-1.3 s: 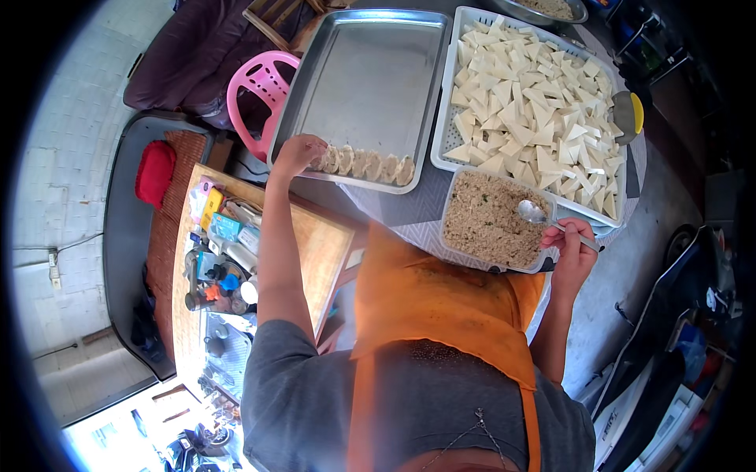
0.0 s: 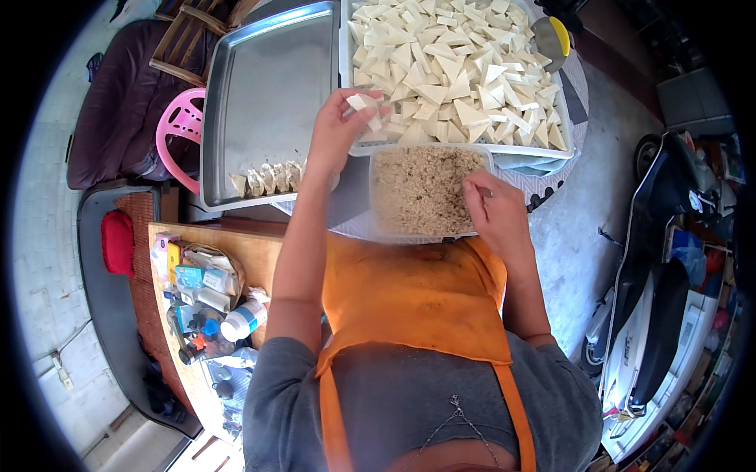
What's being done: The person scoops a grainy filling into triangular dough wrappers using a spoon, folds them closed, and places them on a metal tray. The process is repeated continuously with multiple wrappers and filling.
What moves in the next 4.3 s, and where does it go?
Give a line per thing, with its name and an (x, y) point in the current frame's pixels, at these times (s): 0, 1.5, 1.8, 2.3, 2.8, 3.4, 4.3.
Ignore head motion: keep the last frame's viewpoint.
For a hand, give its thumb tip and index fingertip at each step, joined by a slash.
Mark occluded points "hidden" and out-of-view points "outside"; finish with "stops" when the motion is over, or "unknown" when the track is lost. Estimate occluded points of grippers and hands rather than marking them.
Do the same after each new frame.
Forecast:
metal spoon: (486, 192) (460, 193) (453, 200) (458, 186) (479, 178) (457, 192) (441, 184)
triangular dough wrapper: (365, 110) (423, 172) (419, 169) (422, 178) (409, 169) (411, 173) (414, 178)
left hand: (372, 107)/(375, 95) (424, 175)/(437, 146) (420, 172)/(431, 142) (422, 174)/(434, 163) (412, 171)/(424, 156) (429, 168)/(438, 162) (397, 153)/(424, 160)
right hand: (476, 185)/(473, 186) (467, 193)/(462, 188) (460, 210)/(460, 202) (475, 190)/(469, 184) (500, 171)/(484, 173) (453, 183)/(454, 183) (458, 182)/(449, 180)

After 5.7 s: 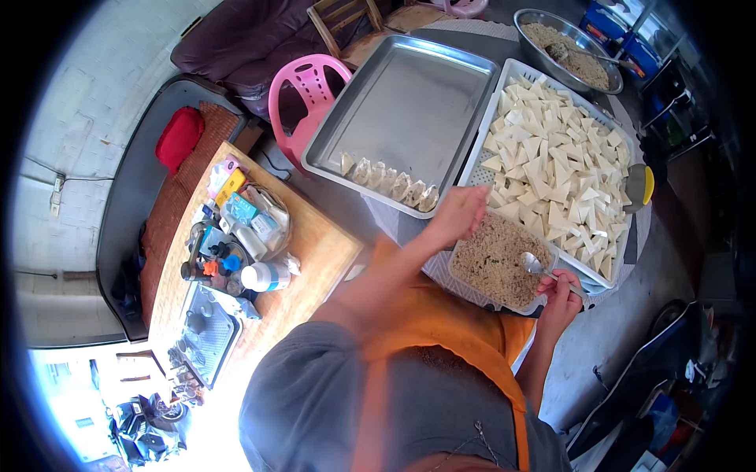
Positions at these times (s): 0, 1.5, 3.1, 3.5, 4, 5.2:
metal spoon: (546, 273) (551, 274) (550, 278) (552, 279) (547, 282) (522, 282)
triangular dough wrapper: (481, 177) (481, 177) (481, 177) hidden hidden (510, 243)
left hand: (480, 183)/(474, 214) (315, 149)/(325, 150) (349, 158)/(360, 140) (482, 194)/(479, 181) (476, 186)/(480, 178) (504, 249)/(528, 233)
right hand: (564, 274)/(557, 271) (570, 279)/(562, 274) (569, 282)/(561, 278) (571, 286)/(563, 281) (541, 270)/(540, 267) (519, 288)/(526, 278)

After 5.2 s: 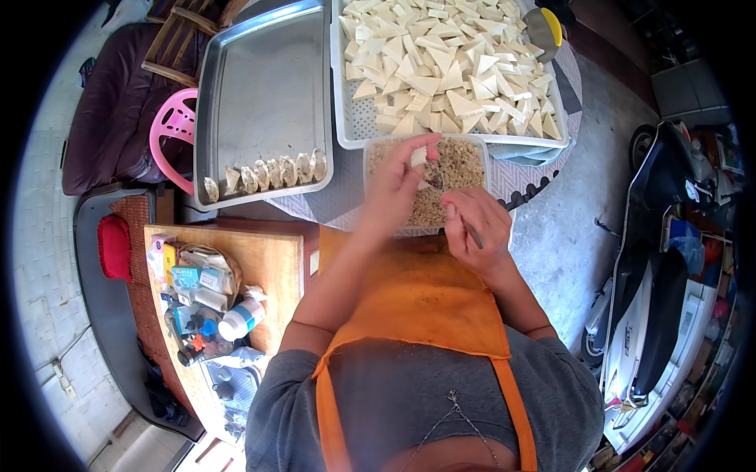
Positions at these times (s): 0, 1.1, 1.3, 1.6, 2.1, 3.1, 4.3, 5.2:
metal spoon: (450, 201) (475, 174) (467, 181) (451, 188) (491, 173) (452, 183) (488, 171) (487, 172)
triangular dough wrapper: (419, 163) (424, 169) (426, 171) (423, 167) (414, 169) (398, 156) (413, 170) (407, 180)
left hand: (417, 172)/(434, 142) (422, 180)/(440, 157) (426, 177)/(438, 157) (417, 156)/(427, 147) (424, 160)/(430, 156) (366, 129)/(408, 135) (418, 148)/(426, 162) (394, 134)/(408, 162)
right hand: (452, 207)/(451, 195) (488, 170)/(478, 170) (459, 177)/(457, 173) (452, 179)/(451, 175) (515, 171)/(505, 170) (471, 175)/(462, 176) (512, 169)/(502, 168) (506, 169)/(497, 168)

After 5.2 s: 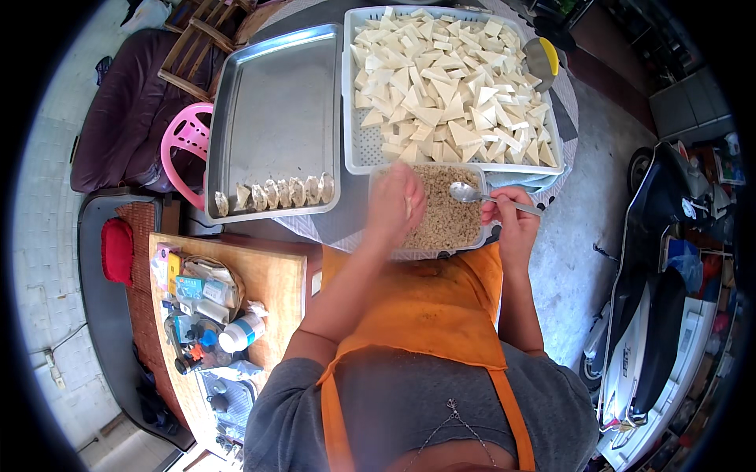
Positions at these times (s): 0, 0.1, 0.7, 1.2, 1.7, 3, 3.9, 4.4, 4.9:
metal spoon: (484, 198) (476, 202) (481, 194) (486, 198) (482, 200) (484, 199) (445, 192) (485, 200) (481, 199)
triangular dough wrapper: (409, 205) (416, 187) (419, 189) hidden hidden (415, 198) (413, 199) (403, 192) (407, 210)
left hand: (398, 162)/(411, 188) (400, 158)/(416, 172) (435, 195)/(437, 185) (399, 166)/(410, 189) (409, 170)/(421, 196) (391, 164)/(430, 190) (382, 164)/(427, 177) (395, 161)/(413, 179) (404, 172)/(417, 199)
right hand: (502, 195)/(493, 195) (491, 197)/(483, 199) (504, 191)/(493, 190) (507, 195)/(499, 193) (503, 197)/(493, 196) (506, 197)/(496, 196) (460, 195)/(453, 192) (506, 197)/(496, 196) (502, 197)/(493, 196)

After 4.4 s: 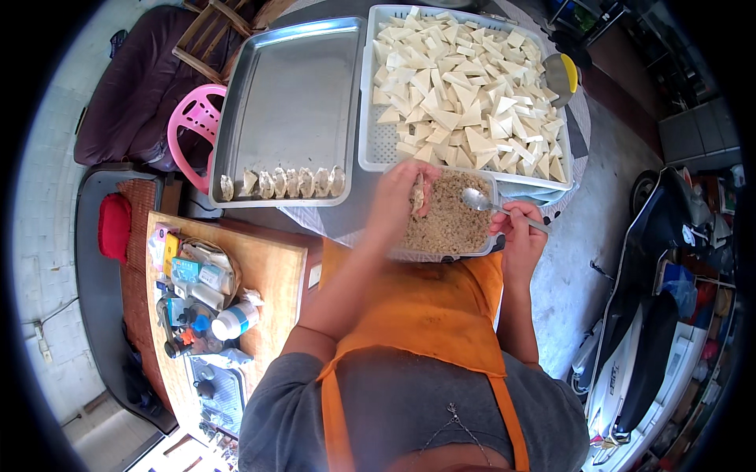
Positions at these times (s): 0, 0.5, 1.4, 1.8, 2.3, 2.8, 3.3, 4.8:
metal spoon: (496, 209) (492, 208) (496, 207) (497, 204) (454, 203) (492, 194) (493, 205) (490, 207)
triangular dough wrapper: (417, 194) (419, 211) (420, 200) (413, 188) (404, 172) (424, 183) (416, 207) hidden
left hand: (412, 161)/(428, 181) (420, 173)/(430, 202) (419, 168)/(430, 193) (329, 146)/(342, 176) (386, 147)/(402, 150) (436, 183)/(443, 172) (416, 164)/(422, 194) (405, 166)/(406, 197)
right hand: (516, 208)/(507, 206) (513, 208)/(504, 206) (517, 207)/(508, 205) (517, 203)/(508, 201) (476, 199)/(466, 199) (515, 194)/(506, 192) (513, 204)/(504, 202) (510, 205)/(502, 203)

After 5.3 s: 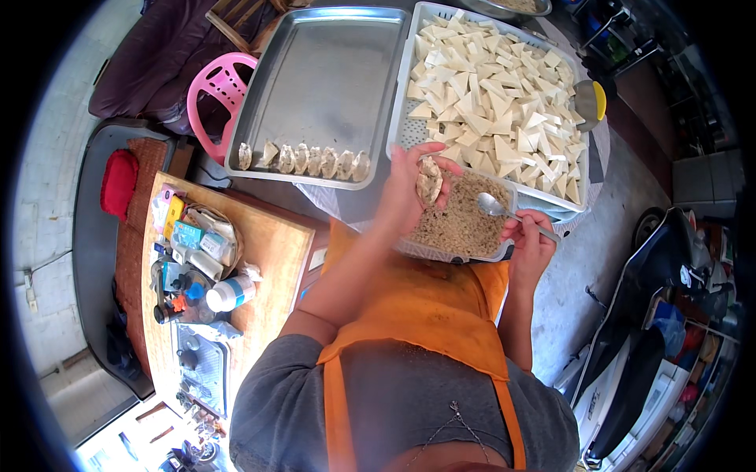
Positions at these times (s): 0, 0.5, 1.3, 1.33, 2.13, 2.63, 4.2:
metal spoon: (509, 215) (508, 215) (462, 197) (463, 199) (504, 213) hidden hidden
triangular dough wrapper: (429, 181) (421, 184) (430, 191) (431, 191) (438, 177) (442, 168) (436, 186)
left hand: (414, 146)/(445, 152) (421, 157)/(438, 165) (411, 159)/(440, 179) (412, 159)/(441, 179) (417, 151)/(418, 184) (432, 152)/(447, 141) (431, 160)/(442, 163)
right hand: (530, 217)/(522, 214) (528, 216)/(520, 213) (476, 196)/(467, 193) (477, 197)/(468, 194) (524, 215)/(516, 212) unknown

